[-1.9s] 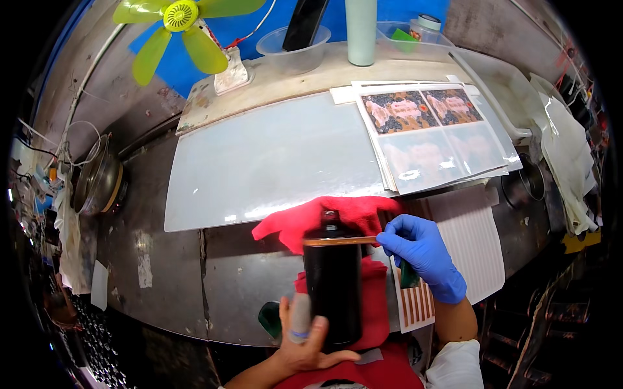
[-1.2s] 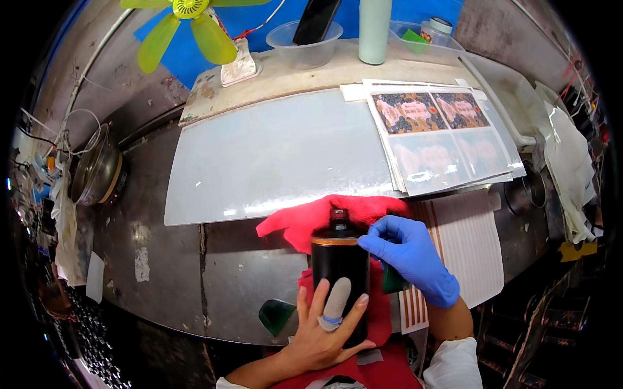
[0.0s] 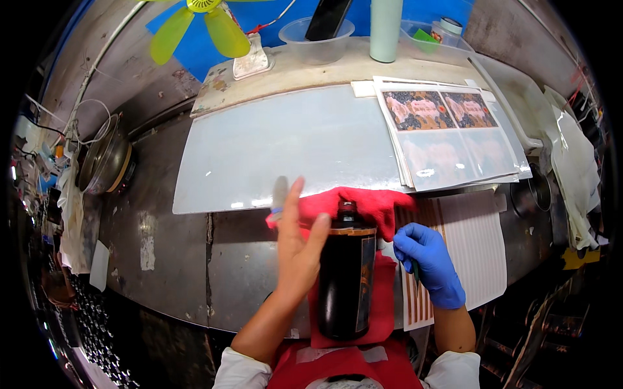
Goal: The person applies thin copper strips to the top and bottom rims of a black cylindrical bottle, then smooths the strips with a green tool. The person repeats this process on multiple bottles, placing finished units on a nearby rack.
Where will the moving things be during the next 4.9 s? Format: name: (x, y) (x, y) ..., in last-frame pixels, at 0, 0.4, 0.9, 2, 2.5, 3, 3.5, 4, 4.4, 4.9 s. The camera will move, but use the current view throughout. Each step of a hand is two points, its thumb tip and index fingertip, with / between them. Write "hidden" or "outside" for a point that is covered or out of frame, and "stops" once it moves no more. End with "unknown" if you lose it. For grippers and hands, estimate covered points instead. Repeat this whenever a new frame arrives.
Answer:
thin copper strip: (349, 231) (353, 233) (353, 232) (341, 231) (333, 230) (346, 228) (350, 232) (346, 229) (347, 226) (353, 227)
green squeegee card: (416, 270) (413, 275) (410, 280) (385, 245) (372, 241) (391, 239) (392, 241) (385, 240) (464, 299) (440, 339)
left hand: (325, 217)/(300, 183) (340, 222)/(309, 181) (344, 227)/(315, 182) (366, 334)/(340, 287) (367, 330)/(379, 310) (368, 340)/(370, 310) (356, 343)/(333, 306) (356, 336)/(319, 293) (343, 331)/(316, 285) (346, 323)/(320, 285)

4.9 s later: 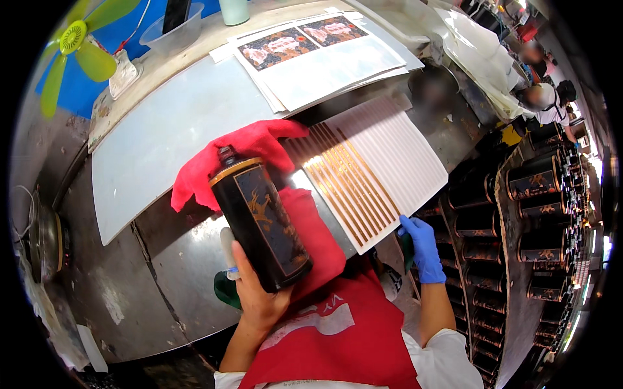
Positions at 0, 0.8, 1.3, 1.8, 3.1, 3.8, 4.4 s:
thin copper strip: (368, 172) (381, 251) (346, 244) (348, 234) (340, 245) (310, 270) (292, 281)
green squeegee card: (406, 250) (423, 293) (428, 236) (422, 221) (414, 216) (382, 245) (357, 271)
left hand: (291, 270)/(237, 239) (322, 305)/(316, 304) (274, 297)/(269, 299) (283, 280)/(275, 284) (272, 283)/(250, 266) (298, 287)/(225, 242) (291, 289)/(226, 250)
right hand: (403, 219)/(402, 226) (389, 273)/(389, 267) (402, 208)/(407, 210) (399, 195)/(402, 199) (390, 197)/(393, 200) (351, 229)/(353, 229) (323, 260)/(325, 257)

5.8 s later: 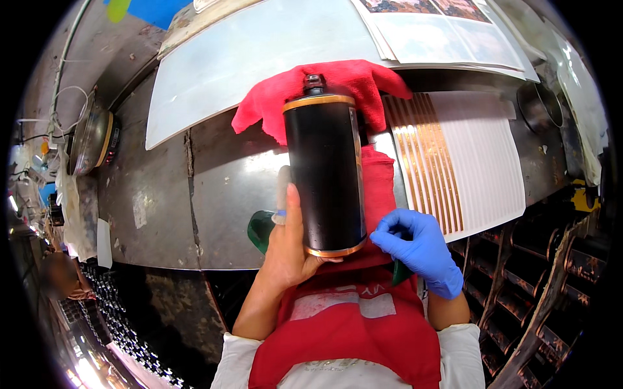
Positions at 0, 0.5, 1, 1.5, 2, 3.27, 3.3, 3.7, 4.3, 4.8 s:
green squeegee card: (401, 269) (396, 265) (432, 223) (372, 270) (395, 253) (362, 265) (359, 265) (396, 246) (402, 246) (381, 258)
left hand: (341, 258)/(292, 185) (350, 246)/(296, 173) (362, 258)/(296, 168) (345, 239)/(373, 186) (322, 238)/(271, 182) (329, 244)/(318, 185) (330, 243)/(330, 182) (316, 237)/(261, 194) (352, 253)/(355, 222) (321, 244)/(286, 189)
right hand: (373, 236)/(378, 237) (365, 231)/(367, 230) (434, 208)/(437, 186) (372, 264)/(382, 239) (397, 241)/(407, 222) (368, 256)/(377, 235) (358, 262)/(366, 240) (396, 234)/(405, 216) (400, 234)/(414, 211) (377, 261)/(389, 235)

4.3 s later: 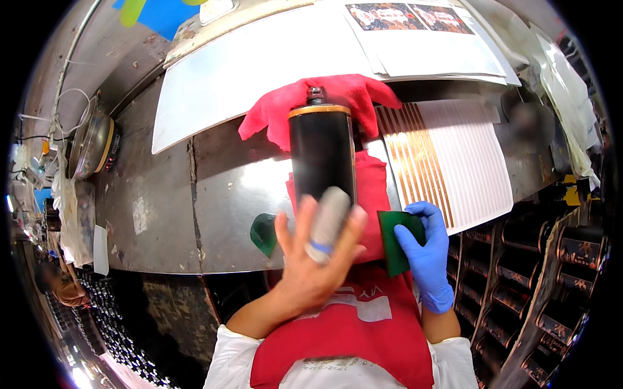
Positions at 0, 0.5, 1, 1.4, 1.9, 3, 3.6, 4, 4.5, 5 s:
black cylindrical bottle: (323, 170) (324, 171) (327, 172) (330, 174) (324, 176) (537, 372) hidden hidden hidden hidden
black cylindrical bottle: hidden hidden hidden hidden hidden hidden hidden outside outside (211, 326)
thin copper strip: (320, 109) (321, 110) (324, 113) (326, 117) (301, 115) hidden hidden hidden hidden hidden
thin copper strip: (330, 244) (328, 244) (335, 243) (334, 247) (329, 239) (515, 368) hidden hidden hidden hidden
green squeegee card: (398, 240) (380, 250) (355, 174) (329, 280) (326, 110) hidden (519, 329) (438, 208) (379, 221) (397, 261)
left hand: (353, 249)/(356, 215) (322, 242)/(291, 190) (343, 249)/(293, 179) (339, 236)/(294, 172) (328, 236)/(290, 178) (373, 237)/(378, 208) (310, 237)/(302, 224) (171, 366)/(163, 375) outside (192, 327)/(179, 328)
right hand: (396, 229)/(408, 209) (376, 253)/(386, 229) (358, 185)/(358, 159) (359, 295)/(336, 290) (312, 82)/(321, 84) unknown

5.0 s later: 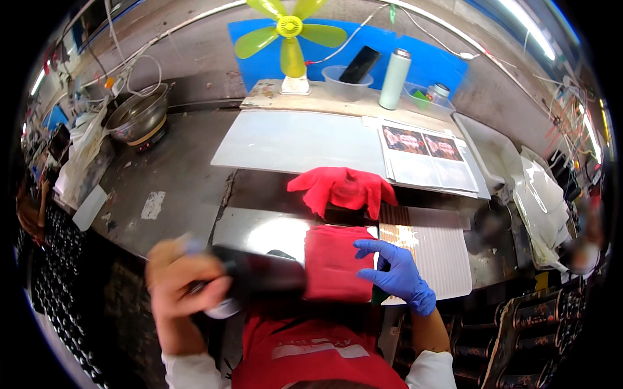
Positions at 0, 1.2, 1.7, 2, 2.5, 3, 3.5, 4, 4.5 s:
black cylindrical bottle: (255, 276) (344, 233) (347, 233) (346, 230) (353, 208) (353, 208) (353, 208) (355, 205) (356, 202)
green squeegee card: (379, 292) (469, 177) (452, 165) (444, 192) (415, 260) (391, 238) (386, 234) (383, 258) (383, 260)
printed decal label: (442, 148) (446, 156) (443, 143) (421, 159) (354, 255) (346, 240) stops
left hand: (223, 281)/(209, 279) (350, 252)/(326, 215) (353, 248)/(331, 216) (351, 239)/(330, 206) (323, 219)/(346, 230) (330, 201)/(328, 200) (330, 197)/(328, 195) (352, 243)/(339, 201) (352, 239)/(341, 197)
right hand: (360, 276)/(359, 246) (462, 160)/(465, 168) (454, 137)/(456, 135) (436, 159)/(437, 154) (388, 228)/(384, 214) (371, 206)/(371, 206) (367, 202)/(369, 204) (366, 231)/(369, 236) (366, 228)/(369, 234)

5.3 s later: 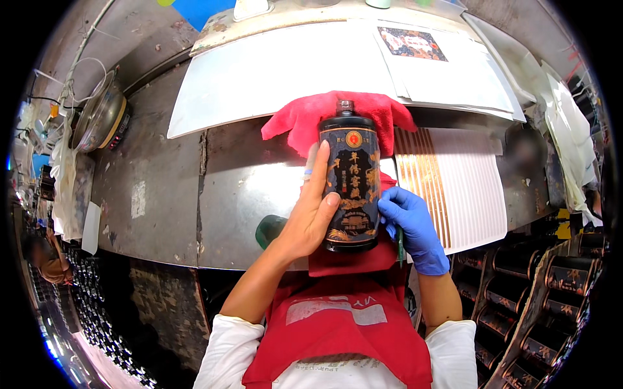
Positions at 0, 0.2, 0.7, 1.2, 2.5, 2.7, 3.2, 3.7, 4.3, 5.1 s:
green squeegee card: (400, 245) (398, 249) (393, 250) (394, 261) (387, 196) (386, 193) (421, 177) (358, 96) (378, 169) (391, 193)
rounded green scraper: (270, 231) (270, 231) (270, 231) (270, 231) (270, 231) (270, 231) (270, 231) (277, 230) (322, 155) (311, 193)
left hand: (335, 194)/(321, 150) (333, 192)/(319, 150) (333, 191)/(318, 148) (331, 193)/(316, 151) (322, 137)/(320, 142) (323, 133)/(321, 140) (302, 163)/(300, 153) (286, 237)/(274, 221) (333, 145)/(320, 131) (313, 181)/(302, 173)
right hand: (380, 203)/(378, 205) (376, 211)/(379, 204) (367, 213)/(374, 203) (367, 230)/(375, 211) (367, 143)/(374, 153) (369, 135)/(369, 149) (425, 137)/(401, 150) (358, 105)/(352, 82) (382, 158)/(395, 133) (395, 181)/(399, 169)

